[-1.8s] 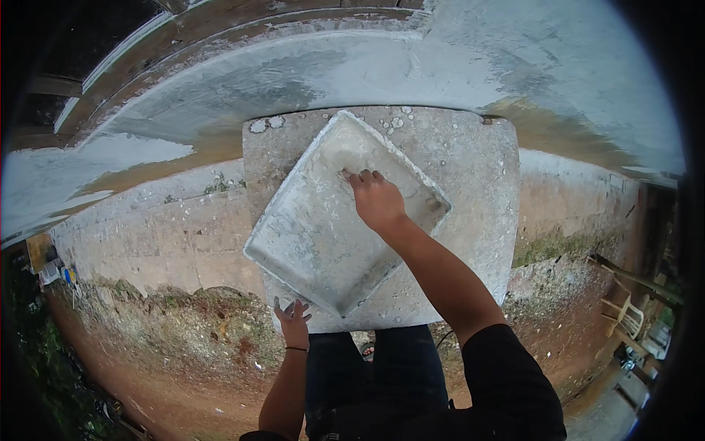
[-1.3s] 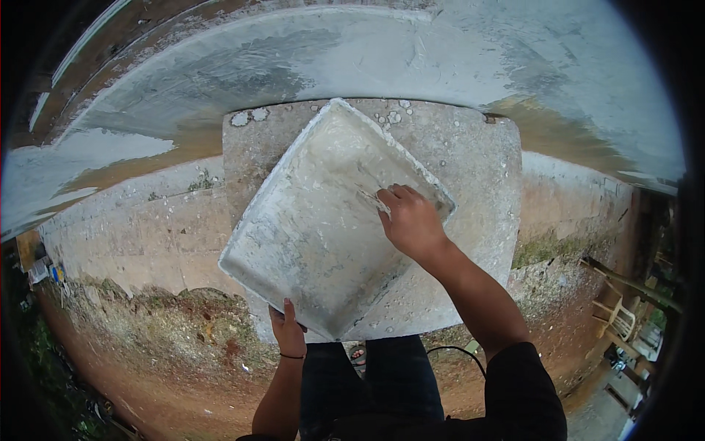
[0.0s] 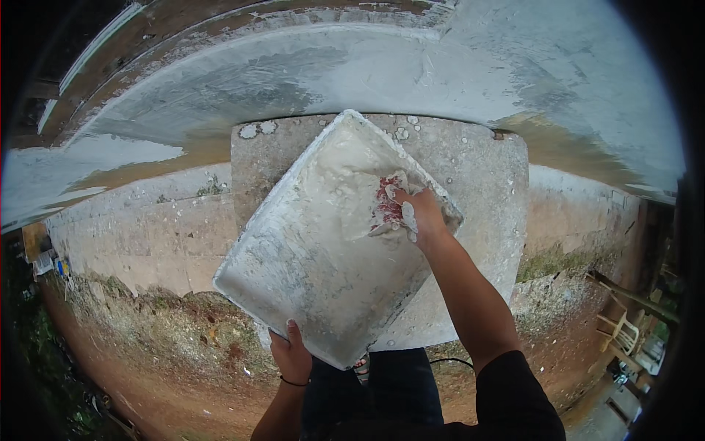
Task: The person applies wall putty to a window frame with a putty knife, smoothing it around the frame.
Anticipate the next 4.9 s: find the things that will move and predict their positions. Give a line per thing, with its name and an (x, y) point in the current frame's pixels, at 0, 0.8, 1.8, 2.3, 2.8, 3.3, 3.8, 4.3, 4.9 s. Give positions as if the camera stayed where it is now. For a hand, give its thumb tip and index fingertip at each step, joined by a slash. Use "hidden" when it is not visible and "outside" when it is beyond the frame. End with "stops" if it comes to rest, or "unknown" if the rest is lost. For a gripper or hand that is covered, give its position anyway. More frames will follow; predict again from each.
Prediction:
red-handled putty knife: (382, 206) (387, 209) (441, 261) (459, 318) (536, 405) hidden hidden hidden hidden
left hand: (292, 322)/(284, 314) (296, 300)/(281, 300) (437, 333)/(436, 324) (444, 382)/(434, 371) outside unknown
right hand: (390, 193)/(387, 199) (412, 204)/(399, 195) (469, 288)/(456, 252) (506, 346)/(481, 306) (509, 408)/(526, 417) outside unknown

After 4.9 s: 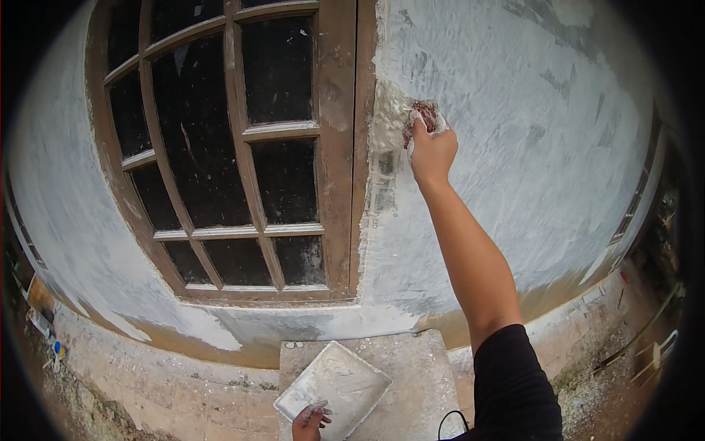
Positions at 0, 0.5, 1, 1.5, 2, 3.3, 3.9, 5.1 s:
red-handled putty knife: (403, 118) (406, 116) (413, 122) (415, 121) (407, 117) (426, 121) (426, 126) (423, 169)
right hand: (416, 122)/(419, 117) (421, 119)/(425, 113) (426, 126)/(427, 122) (431, 121)/(432, 118) (418, 119)/(423, 115) (436, 122)/(439, 118) (437, 128)/(439, 125) (437, 169)/(436, 164)

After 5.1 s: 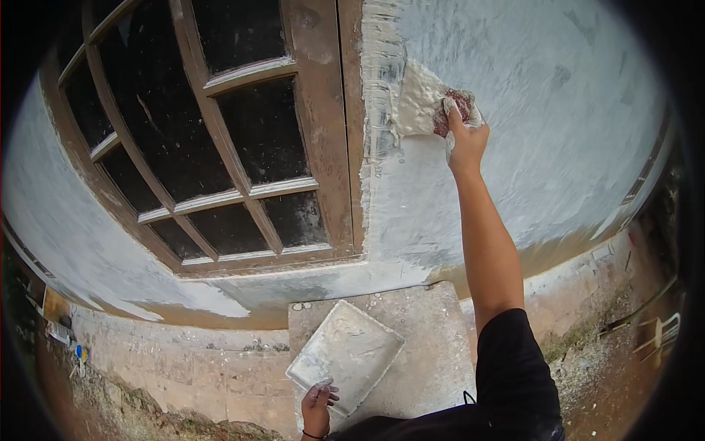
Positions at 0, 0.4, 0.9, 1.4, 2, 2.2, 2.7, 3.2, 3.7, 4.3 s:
red-handled putty knife: (433, 107) (411, 106) (409, 124) (404, 161) (406, 170) (421, 171) (432, 140) (446, 124) (378, 117) (432, 114)
left hand: (326, 388)/(332, 382) (330, 390)/(336, 384) (335, 390)/(342, 384) (336, 390)/(341, 384) (341, 382)/(347, 378) (342, 382)/(348, 378) (346, 380)/(352, 374) (337, 387)/(342, 381) (321, 393)/(327, 386) (332, 388)/(338, 382)
right hand: (451, 107)/(448, 101) (425, 108)/(426, 100) (423, 125)/(423, 117) (418, 168)/(421, 157) (420, 176)/(422, 167) (432, 176)/(435, 169) (443, 145)/(448, 140) (442, 137)/(451, 131) (372, 138)/(383, 126) (446, 120)/(446, 116)

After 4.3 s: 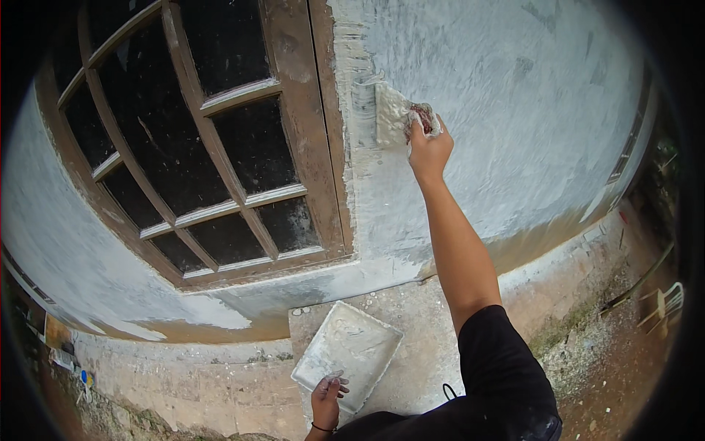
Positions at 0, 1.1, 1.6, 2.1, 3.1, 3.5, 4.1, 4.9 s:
red-handled putty knife: (403, 117) (376, 91) (419, 80) (358, 64) (402, 50) (366, 40) (359, 46) (401, 40)
left hand: (336, 380)/(342, 374) (289, 386)/(295, 385) (298, 378)/(304, 375) (284, 382)/(291, 383) (287, 376)/(293, 377) stops
right hand: (416, 121)/(417, 118) (381, 98)/(387, 92) (427, 85)/(431, 83) (355, 75)/(373, 62) (415, 48)/(420, 45) (362, 49)/(381, 36) (359, 54)/(380, 43) (414, 41)/(417, 38)

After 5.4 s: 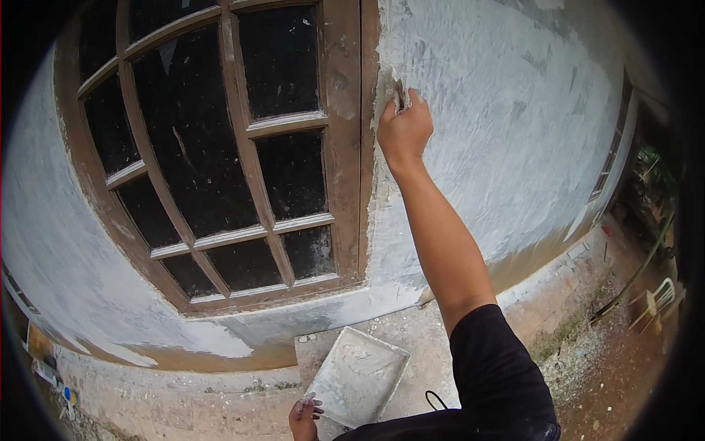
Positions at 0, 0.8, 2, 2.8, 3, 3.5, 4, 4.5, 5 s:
red-handled putty knife: (392, 95) (412, 153) (389, 207) (413, 216) (404, 213) (373, 218) (388, 230) (408, 230) (386, 238)
left hand: (309, 402)/(315, 404) (318, 410)/(323, 408) (321, 418)/(326, 417) (331, 409)/(334, 406) (330, 407)/(335, 404) (324, 415)/(327, 411) (326, 417)/(329, 413) (357, 413)/(358, 409) (325, 424)/(327, 420)
right hand: (391, 104)/(405, 93) (422, 156)/(423, 152) (389, 218)/(394, 213) (419, 224)/(420, 219) (406, 225)/(410, 222) (364, 236)/(370, 231) (390, 241)/(394, 237) (412, 239)/(414, 234) (379, 250)/(385, 245)

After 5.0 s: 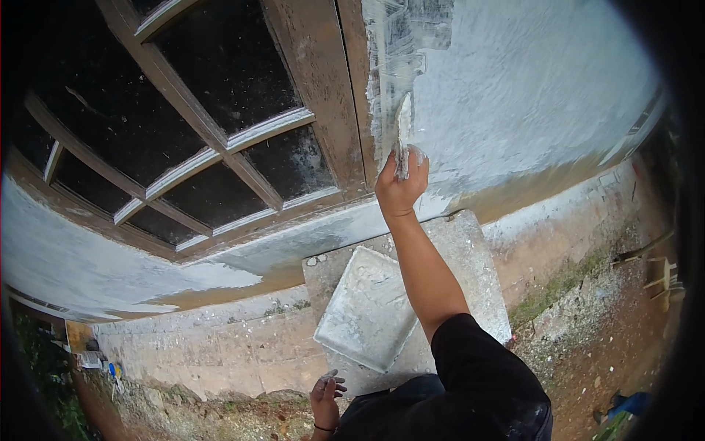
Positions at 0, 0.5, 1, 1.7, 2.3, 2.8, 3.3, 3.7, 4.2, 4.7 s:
red-handled putty knife: (402, 137) (379, 148) (422, 148) (377, 156) (399, 161) (421, 166) (385, 165) (384, 188) (427, 177) (392, 168)
left hand: (332, 380)/(336, 373) (309, 381)/(312, 374) (328, 375)/(331, 368) (325, 380)/(328, 373) (333, 379)/(336, 373) (340, 384)/(342, 377) (314, 389)/(318, 383) (326, 382)/(329, 376) (357, 375)/(360, 369) (334, 383)/(337, 377)
right hand: (392, 154)/(402, 148) (374, 168)/(383, 160) (431, 159)/(434, 154) (370, 174)/(377, 167) (407, 175)/(412, 169) (417, 179)/(424, 174) (371, 185)/(378, 180) (383, 203)/(389, 198) (433, 188)/(436, 182) (382, 185)/(387, 180)

